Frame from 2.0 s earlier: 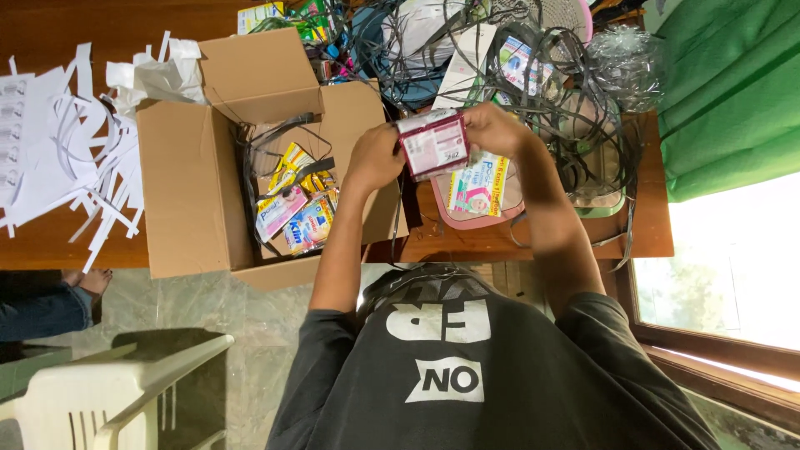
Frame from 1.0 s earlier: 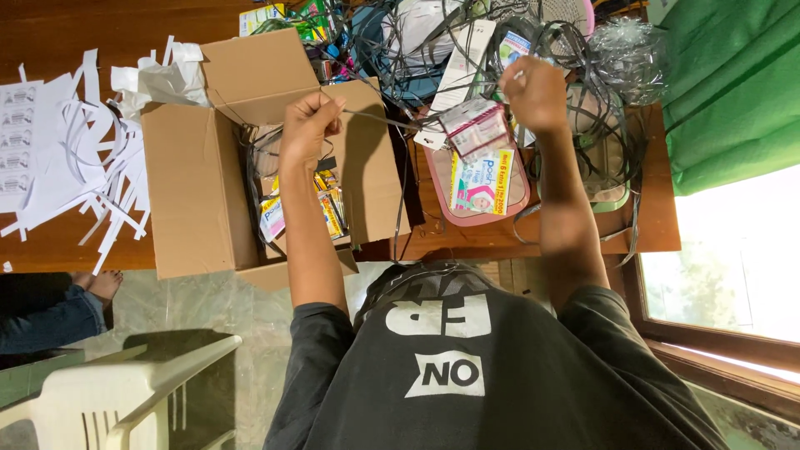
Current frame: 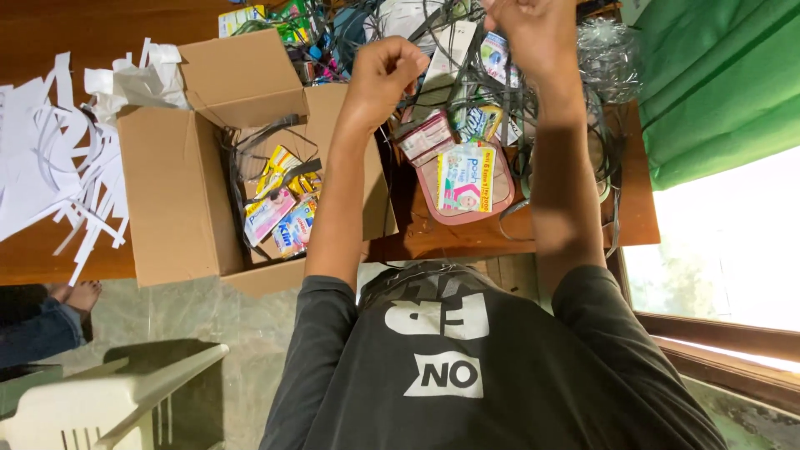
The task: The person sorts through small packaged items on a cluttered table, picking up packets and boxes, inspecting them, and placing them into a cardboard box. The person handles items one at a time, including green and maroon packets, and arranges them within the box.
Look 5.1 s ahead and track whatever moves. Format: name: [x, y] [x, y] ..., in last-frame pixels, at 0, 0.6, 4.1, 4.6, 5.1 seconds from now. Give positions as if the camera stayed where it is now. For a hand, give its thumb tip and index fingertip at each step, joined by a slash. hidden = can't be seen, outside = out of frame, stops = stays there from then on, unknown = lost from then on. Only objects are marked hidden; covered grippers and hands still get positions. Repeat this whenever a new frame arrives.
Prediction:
maroon Zinc sachets: [426, 139] [427, 137] [434, 137] [449, 131] [455, 127]
tangled black ribbon: [450, 56] [429, 62] [454, 63] [435, 50] [458, 49]
left hand: [423, 58]/[418, 72] [427, 44]/[421, 46] [430, 95]/[431, 89] [451, 90]/[454, 88] [456, 83]/[453, 99]
right hand: [488, 4]/[485, 4] [429, 69]/[423, 59] unknown

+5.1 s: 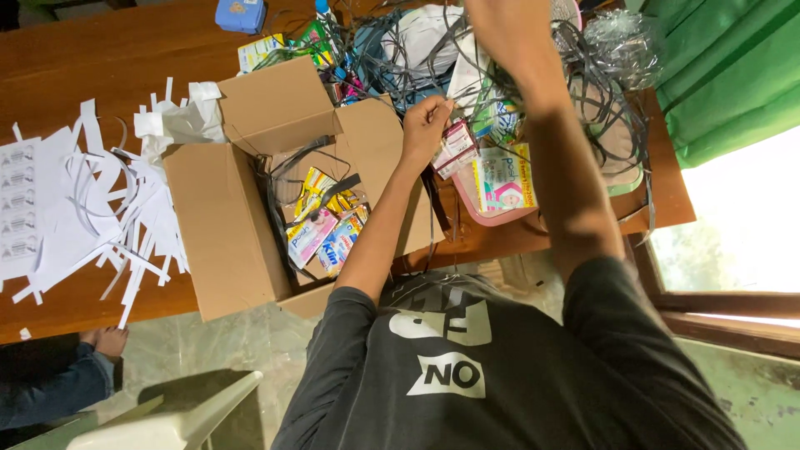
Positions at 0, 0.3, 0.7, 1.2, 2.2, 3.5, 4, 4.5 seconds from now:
maroon Zinc sachets: [454, 149] [446, 150] [447, 138] [442, 138] [442, 141] [430, 148] [428, 135] [429, 128]
tangled black ribbon: [450, 75] [452, 92] [454, 104] [446, 93] [422, 99] [419, 117] [418, 103] [414, 103]
left hand: [451, 106]/[449, 121] [452, 99]/[450, 113] [442, 96]/[446, 96] [417, 96]/[421, 95] [430, 107]/[435, 115] [428, 115]/[429, 110] [410, 113]/[410, 105] [407, 105]/[411, 96]
right hand: outside [473, 91]/[463, 85] [471, 102]/[466, 106] [493, 63]/[488, 67] [413, 95]/[410, 87] [436, 109]/[433, 105] [434, 98]/[437, 110] [432, 93]/[429, 100]

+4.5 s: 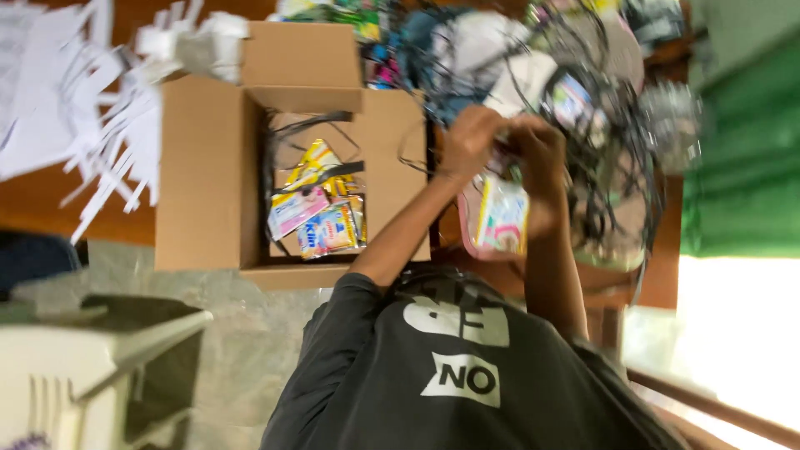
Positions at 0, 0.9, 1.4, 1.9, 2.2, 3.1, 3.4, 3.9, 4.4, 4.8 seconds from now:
maroon Zinc sachets: [502, 156] [527, 167] [521, 178] [521, 179] [519, 180] [519, 177] [525, 177] [525, 178] [530, 181] [543, 174]
tangled black ribbon: [500, 127] [532, 139] [520, 137] [525, 148] [528, 150] [526, 147] [531, 148] [532, 148] [549, 148] [548, 144]
left hand: [495, 127]/[505, 121] [516, 133]/[518, 137] [520, 149]/[523, 145] [514, 143]/[518, 148] [518, 152]/[524, 147] [518, 146]/[521, 142] [520, 148]/[523, 145] [522, 149]/[518, 147] [517, 155]/[517, 153] [532, 160]/[535, 146]
right hand: [519, 125]/[512, 130] [553, 145]/[551, 145] [533, 166]/[531, 158] [530, 150]/[535, 150] [535, 151]/[535, 149] [534, 155]/[531, 154] [539, 151]/[531, 153] [544, 153]/[540, 155] [569, 150]/[572, 148] [558, 135]/[561, 127]

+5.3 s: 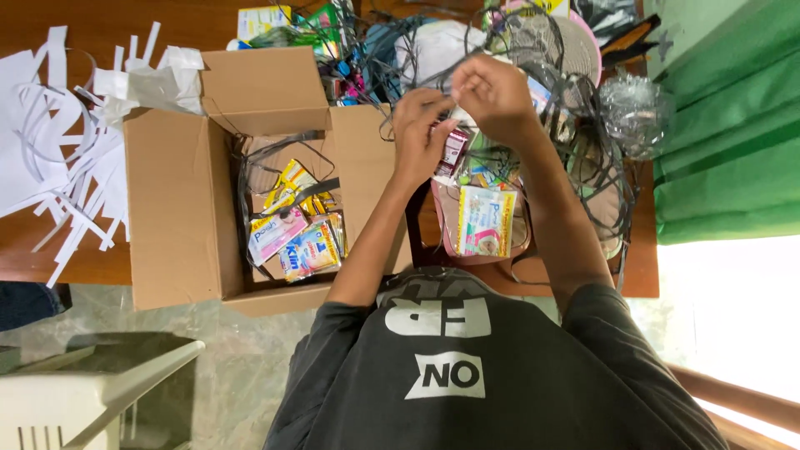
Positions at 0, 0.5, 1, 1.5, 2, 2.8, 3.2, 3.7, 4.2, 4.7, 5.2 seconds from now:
maroon Zinc sachets: [454, 150] outside [283, 21] [283, 21] [283, 21] [281, 0] outside outside stops
tangled black ribbon: [448, 96] [368, 93] [392, 117] [461, 140] [487, 130] [484, 33] [477, 24] [477, 62] [440, 67] [483, 58] [493, 112]
left hand: [452, 121]/[446, 106] [383, 119]/[374, 104] [392, 126]/[399, 120] [413, 130]/[421, 119] [416, 133]/[419, 119] [334, 7]/outside [312, 29]/[293, 16] [395, 61]/[399, 22] outside [395, 115]/[392, 110] [424, 219]/[420, 210]
right hand: [455, 92]/[457, 87] outside [410, 127]/[409, 117] [494, 163]/[488, 147] [526, 149]/[522, 141] [543, 158]/[540, 153] [558, 156]/[560, 151] [557, 156]/[558, 145] [496, 152]/[496, 152] [488, 155]/[486, 153] [501, 170]/[509, 171]

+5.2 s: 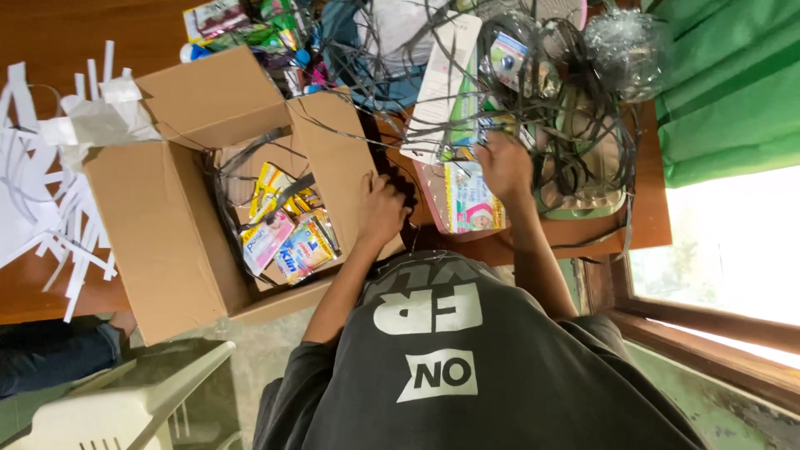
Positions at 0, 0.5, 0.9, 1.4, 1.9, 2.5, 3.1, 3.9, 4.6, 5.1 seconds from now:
white and yellow Posh sachets: [472, 198] [472, 198] [466, 191] [397, 165] [394, 165] [343, 162] [330, 136] [360, 134] [335, 132] [339, 139]
bunch of green packets: [468, 138] [468, 138] [468, 138] [478, 133] [471, 133] [517, 132] [432, 139] [414, 109] [390, 133] [453, 118]
tangled black ribbon: [419, 125] [410, 127] [417, 85] [417, 85] [417, 85] [417, 85] [417, 85] [417, 85] [417, 85] [387, 110]
open cardboard box: [248, 202] [248, 202] [248, 202] [248, 202] [248, 202] [248, 202] [248, 202] [247, 184] [237, 178] [227, 180]
left hand: [408, 209]/[403, 200] [404, 204]/[399, 195] [420, 195]/[414, 178] [397, 177]/[395, 166] [392, 174]/[390, 164] [335, 169]/[329, 164] [320, 143]/[320, 138] [351, 138]/[348, 140] [329, 126]/[308, 118] [409, 147]/[412, 142]
right hand: [477, 146]/[487, 146] [476, 110]/[487, 118] [467, 196]/[475, 152] [497, 127]/[505, 116] [477, 147]/[500, 132] [541, 150]/[540, 130] [450, 146]/[446, 137] [431, 122]/[431, 106] [398, 146]/[406, 119] [456, 142]/[454, 115]

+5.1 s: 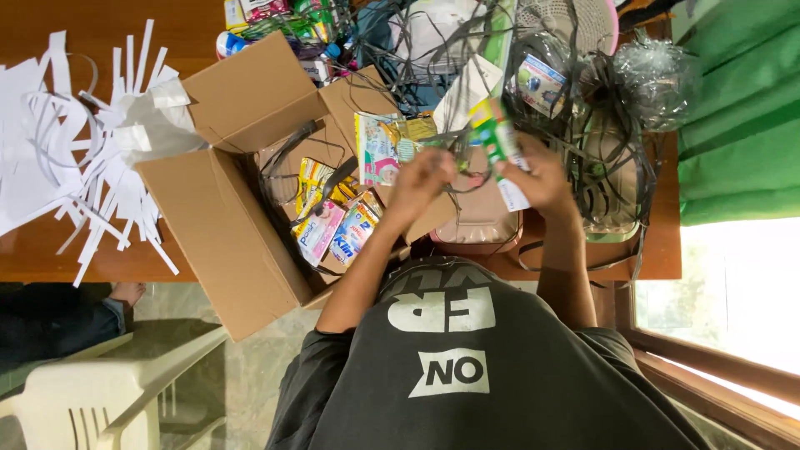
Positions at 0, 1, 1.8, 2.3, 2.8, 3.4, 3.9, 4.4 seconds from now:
white and yellow Posh sachets: [381, 149] [381, 149] [379, 143] [370, 150] [371, 151] [373, 147] [372, 135] [374, 137]
bunch of green packets: [496, 144] [423, 161] [413, 156] [438, 128] [440, 139] [398, 197] [426, 140] [438, 128]
yellow-green sachet: [419, 131] [419, 131] [419, 131] [415, 132] [413, 155] [411, 178] [418, 197] [418, 197]
tangled black ribbon: [456, 144] [402, 50] [419, 63] stops
left hand: [449, 166]/[451, 161] [334, 29]/[327, 5] [384, 138]/[350, 121] [366, 141]/[346, 131] [364, 144]/[333, 115] [370, 145]/[337, 119] [400, 172]/[366, 130] [399, 178]/[370, 133]
right hand: [499, 167]/[498, 141] [425, 195]/[435, 165] [425, 184]/[429, 150] [436, 148]/[443, 125] [437, 167]/[441, 138] [417, 235]/[417, 209] [432, 166]/[439, 145] [438, 151]/[446, 130]

